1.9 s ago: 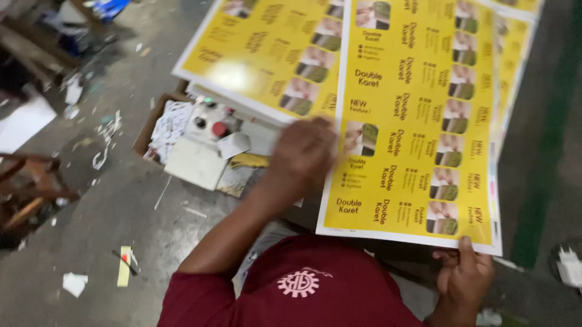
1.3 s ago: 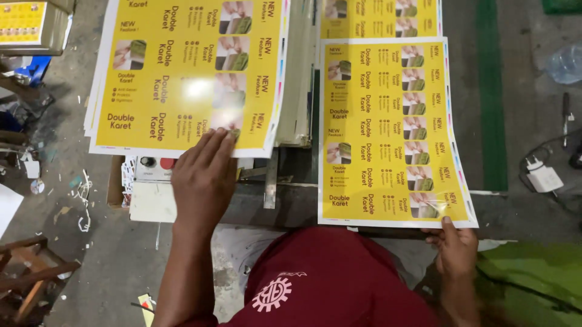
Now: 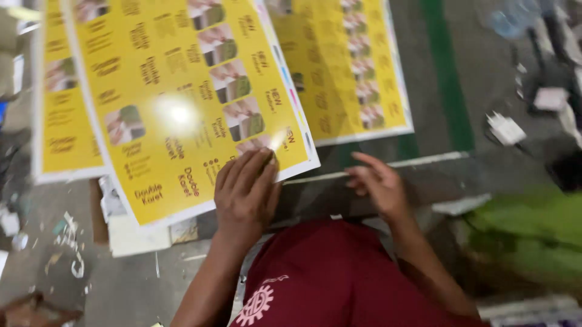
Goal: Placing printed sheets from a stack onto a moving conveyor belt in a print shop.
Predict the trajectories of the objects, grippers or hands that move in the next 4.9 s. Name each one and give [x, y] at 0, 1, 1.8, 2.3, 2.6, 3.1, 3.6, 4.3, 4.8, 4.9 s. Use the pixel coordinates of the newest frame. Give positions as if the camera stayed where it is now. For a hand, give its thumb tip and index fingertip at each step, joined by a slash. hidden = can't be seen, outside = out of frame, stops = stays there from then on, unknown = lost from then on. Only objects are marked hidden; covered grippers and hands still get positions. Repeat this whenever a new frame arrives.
yellow printed sheet: [182, 86] [342, 100] [351, 103] [347, 69] [347, 69] [347, 69] [347, 69] [347, 69] hidden hidden
yellow printed sheet: [59, 91] [59, 91] [160, 85] [184, 95] [230, 106] [314, 105] [368, 109] [347, 95] [349, 68] [349, 68]
yellow printed sheet: hidden hidden [68, 96] [68, 96] [68, 96] [68, 96] [133, 76] [137, 87] [161, 121] [177, 133]
left hand: [282, 174]/[278, 162] [239, 174]/[194, 143] [208, 162]/[212, 148] [256, 180]/[259, 170] [346, 191]/[334, 165] [236, 158]/[195, 129] [201, 158]/[197, 140] [211, 154]/[209, 144] [286, 178]/[281, 168] [315, 181]/[309, 168]
right hand: [360, 170]/[357, 155] [423, 181]/[417, 180] [422, 177]/[418, 177] [391, 176]/[390, 165] [348, 180]/[338, 175] [428, 174]/[425, 170] [442, 192]/[441, 187] [422, 172]/[420, 170] [382, 174]/[380, 159] [358, 185]/[353, 166]

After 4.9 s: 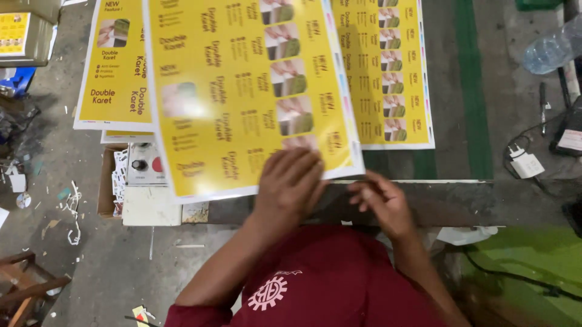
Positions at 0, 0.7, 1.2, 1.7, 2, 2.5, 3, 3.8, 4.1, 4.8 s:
yellow printed sheet: [250, 86] [345, 104] [378, 122] [369, 114] [366, 96] [378, 59] [378, 59] [378, 59] [378, 59] hidden
yellow printed sheet: [116, 59] [116, 59] [179, 53] [193, 64] [194, 67] [250, 96] [312, 103] [370, 128] [367, 124] outside
yellow printed sheet: hidden hidden hidden [100, 65] [100, 65] [100, 65] [100, 65] [171, 62] [172, 64] [213, 75]
left hand: [328, 177]/[324, 164] [245, 142]/[212, 113] [223, 136]/[221, 126] [241, 147]/[241, 140] [244, 148]/[243, 140] [344, 187]/[338, 175] [263, 154]/[246, 132] [205, 144]/[205, 127] [214, 149]/[212, 133] [286, 184]/[288, 174]
right hand: [364, 191]/[361, 171] [430, 188]/[428, 184] [442, 211]/[440, 208] [427, 204]/[426, 201] [425, 181]/[425, 174] [357, 197]/[349, 183] [417, 182]/[413, 181] [436, 215]/[433, 213] [432, 212]/[431, 212] [381, 187]/[378, 174]

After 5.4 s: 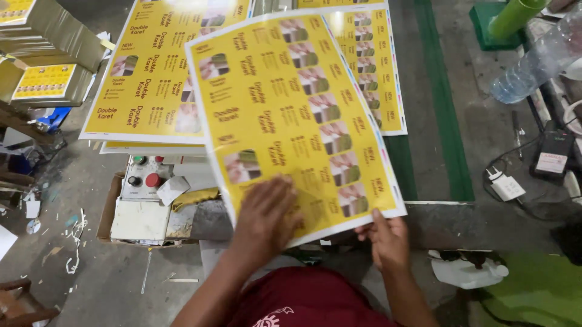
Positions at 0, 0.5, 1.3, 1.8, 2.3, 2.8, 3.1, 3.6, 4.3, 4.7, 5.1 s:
yellow printed sheet: [296, 123] [361, 155] [347, 136] [311, 14] [311, 14] [311, 14] [311, 14] [311, 14] [311, 14] [311, 14] hidden
yellow printed sheet: [159, 64] [159, 64] [159, 61] [142, 57] [185, 121] [326, 136] [350, 148] [340, 132] [319, 3] stops
yellow printed sheet: hidden hidden hidden hidden [150, 59] [150, 59] [150, 59] [175, 62] [196, 75] [257, 93] [328, 125]
left hand: [301, 212]/[294, 191] [241, 158]/[216, 136] [239, 148]/[229, 134] [231, 135]/[230, 127] [319, 235]/[322, 213] [235, 155]/[217, 130] [220, 149]/[212, 132] [219, 157]/[218, 146] [256, 180]/[258, 172] [326, 206]/[323, 185] [240, 159]/[216, 133]
right hand: [377, 214]/[372, 208] [427, 240]/[425, 234] [423, 211]/[426, 207] [381, 219]/[386, 207] [344, 209]/[336, 203] [412, 225]/[412, 217] [426, 240]/[424, 237] [414, 237]/[412, 235] [377, 207]/[382, 194] [339, 202]/[335, 193] [405, 214]/[404, 210]

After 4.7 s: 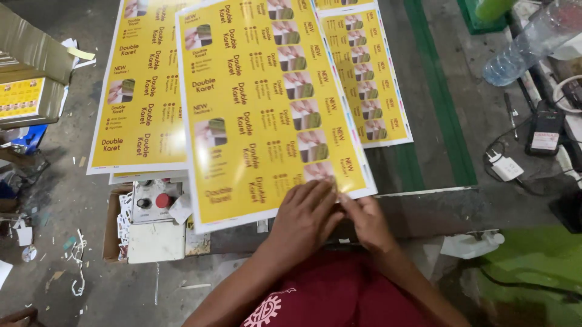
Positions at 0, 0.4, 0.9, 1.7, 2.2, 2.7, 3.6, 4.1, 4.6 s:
yellow printed sheet: [268, 109] [333, 128] [370, 143] [358, 117] [343, 40] [343, 40] [343, 40] [343, 40] hidden
yellow printed sheet: [144, 86] [144, 86] [182, 79] [186, 87] [231, 104] [307, 121] [369, 147] [358, 120] [348, 49]
yellow printed sheet: hidden hidden hidden hidden [126, 113] [126, 113] [195, 95] [201, 94] [263, 110]
left hand: [340, 209]/[335, 189] [249, 170]/[224, 147] [222, 162]/[222, 147] [215, 164]/[218, 157] [304, 179]/[304, 169] [295, 196]/[288, 175] [226, 169]/[225, 155] [233, 165]/[232, 157] [337, 199]/[330, 184]
right hand: [347, 201]/[342, 192] [411, 206]/[409, 201] [429, 221]/[425, 217] [411, 183]/[410, 181] [354, 198]/[352, 181] [407, 189]/[405, 182] [440, 226]/[436, 219] [416, 187]/[416, 182] [351, 208]/[349, 191]

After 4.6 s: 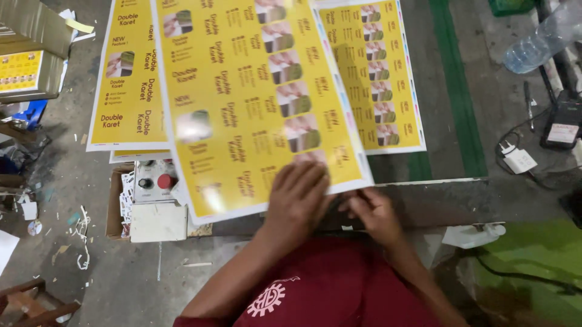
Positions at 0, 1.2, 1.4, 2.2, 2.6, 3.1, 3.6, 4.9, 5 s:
yellow printed sheet: [259, 100] [377, 138] [372, 138] [348, 41] [348, 41] [348, 41] [348, 41] hidden hidden
yellow printed sheet: [132, 73] [178, 72] [188, 81] [195, 87] [270, 97] [343, 122] [373, 138] [364, 76] [364, 76]
yellow printed sheet: hidden hidden [106, 97] [106, 97] [106, 97] [106, 97] [179, 78] [224, 95] [244, 104]
left hand: [337, 192]/[330, 177] [193, 132]/[192, 125] [218, 148]/[216, 142] [233, 171]/[236, 166] [348, 187]/[345, 171] [245, 161]/[221, 136] [211, 148]/[213, 136] [301, 172]/[302, 162] [327, 179]/[325, 166]
right hand: [351, 201]/[350, 183] [435, 216]/[435, 212] [430, 216]/[430, 213] [405, 188]/[409, 178] [355, 186]/[349, 172] [423, 206]/[421, 197] [434, 221]/[432, 216] [362, 187]/[359, 172] [346, 191]/[343, 170]

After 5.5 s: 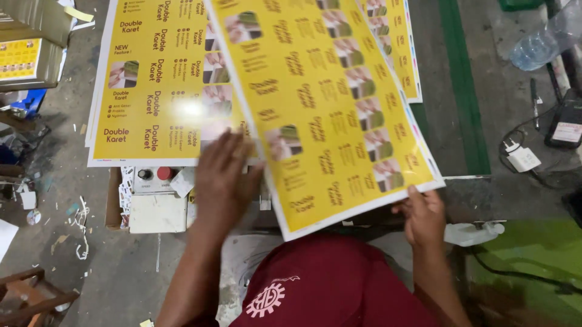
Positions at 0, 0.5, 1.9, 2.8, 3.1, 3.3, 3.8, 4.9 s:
yellow printed sheet: [323, 104] [385, 130] [355, 24] [355, 24] [355, 24] [355, 24] [355, 24] hidden
yellow printed sheet: [164, 73] [179, 67] [262, 95] [377, 121] [377, 134] [374, 134] [364, 100] [399, 39]
yellow printed sheet: hidden hidden [128, 67] [128, 67] [182, 67] [184, 73] [192, 78] [355, 112]
left hand: [261, 163]/[251, 143] [211, 148]/[213, 134] [337, 181]/[335, 166] [237, 154]/[218, 133] [207, 133]/[206, 123] [211, 141]/[213, 133] [227, 145]/[225, 140] [246, 148]/[222, 123]
right hand: [413, 189]/[411, 184] [442, 214]/[440, 211] [349, 197]/[345, 175] [441, 211]/[441, 207] [437, 217]/[437, 212] [432, 217]/[431, 214] [415, 177]/[417, 170] [425, 200]/[425, 195]

